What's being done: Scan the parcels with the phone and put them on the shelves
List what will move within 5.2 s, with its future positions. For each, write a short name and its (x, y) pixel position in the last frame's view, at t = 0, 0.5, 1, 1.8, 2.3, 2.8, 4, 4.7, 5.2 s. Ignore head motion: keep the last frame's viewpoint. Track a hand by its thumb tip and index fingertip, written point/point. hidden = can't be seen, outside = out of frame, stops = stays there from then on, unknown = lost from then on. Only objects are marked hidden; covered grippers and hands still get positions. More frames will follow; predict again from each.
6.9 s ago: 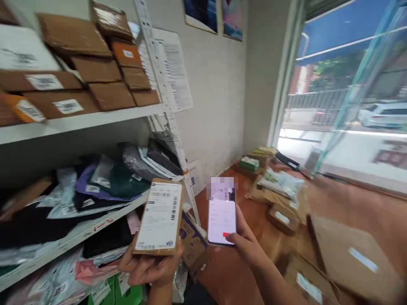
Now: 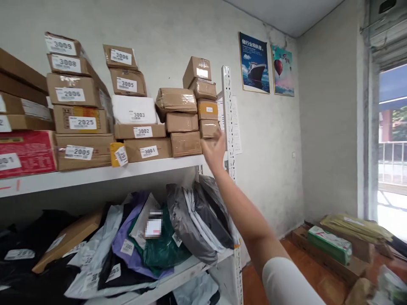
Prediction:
brown box with large shipping label: (197, 70) (197, 70) (197, 70) (205, 68) (208, 67) (211, 62) (210, 76) (206, 87) (205, 89)
brown box wrapped in shiny tape: (203, 89) (203, 89) (203, 89) (210, 89) (212, 89) (215, 83) (213, 96) (209, 107) (209, 107)
small orange box with white sticker: (207, 109) (207, 109) (207, 109) (213, 110) (215, 109) (217, 104) (214, 116) (211, 126) (211, 125)
small worn brown box: (209, 128) (209, 128) (211, 126) (212, 128) (213, 127) (216, 126) (211, 136) (210, 144) (211, 143)
plain brown cardboard box: (209, 146) (209, 146) (214, 144) (218, 144) (222, 144) (225, 146) hidden (175, 75) (184, 80)
right hand: (198, 144)/(212, 133) (203, 127)/(222, 112) (207, 124)/(224, 111) (212, 122)/(226, 110) (215, 121)/(229, 107) (218, 118)/(232, 103) (214, 129)/(228, 114) (207, 138)/(222, 124) (217, 126)/(224, 120)

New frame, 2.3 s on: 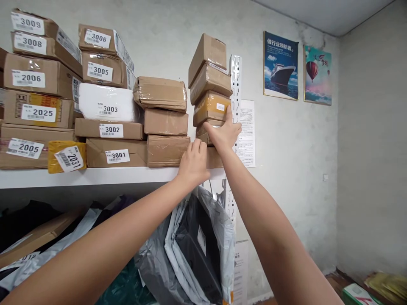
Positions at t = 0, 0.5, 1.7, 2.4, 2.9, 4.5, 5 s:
brown box with large shipping label: (208, 54) (211, 46) (207, 64) (201, 79) stops
brown box wrapped in shiny tape: (211, 82) (213, 74) (210, 92) (204, 106) stops
small orange box with white sticker: (212, 109) (215, 103) (210, 118) (205, 131) stops
small worn brown box: (205, 133) (209, 131) (203, 144) (202, 155) (203, 154) (206, 156) (206, 156)
plain brown cardboard box: (214, 158) (215, 161) hidden (162, 63) (168, 67) (162, 69) (162, 69)
right hand: (207, 125)/(230, 107) (211, 121)/(234, 101) (205, 136)/(228, 117) (195, 147)/(218, 130) (207, 132)/(222, 125) (213, 132)/(216, 121) (94, 271)/(116, 245)

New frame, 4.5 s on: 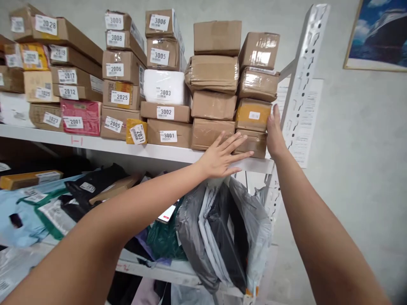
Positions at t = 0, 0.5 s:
left hand: (242, 171)/(254, 153) (89, 264)/(92, 252)
right hand: (271, 115)/(273, 102) (150, 221)/(163, 208)

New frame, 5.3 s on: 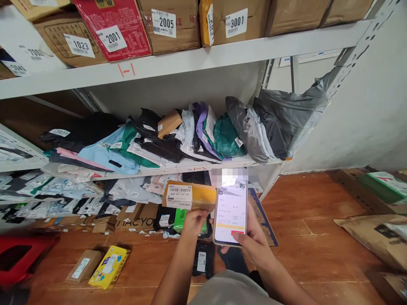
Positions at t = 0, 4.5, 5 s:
flat brown mailer box: (169, 124) (182, 112) (190, 125)
left hand: (207, 212)/(203, 194) (204, 126)/(204, 121) (164, 133)/(169, 122)

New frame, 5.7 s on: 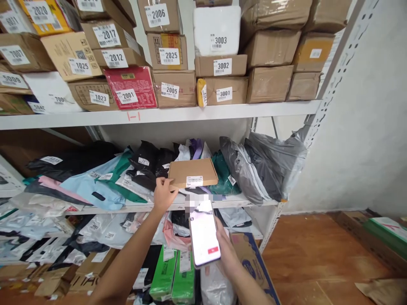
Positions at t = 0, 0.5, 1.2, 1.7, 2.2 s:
smartphone: (203, 231) (196, 210) stops
right hand: (215, 231)/(209, 215) (206, 208)/(201, 197) (192, 232)/(201, 199) stops

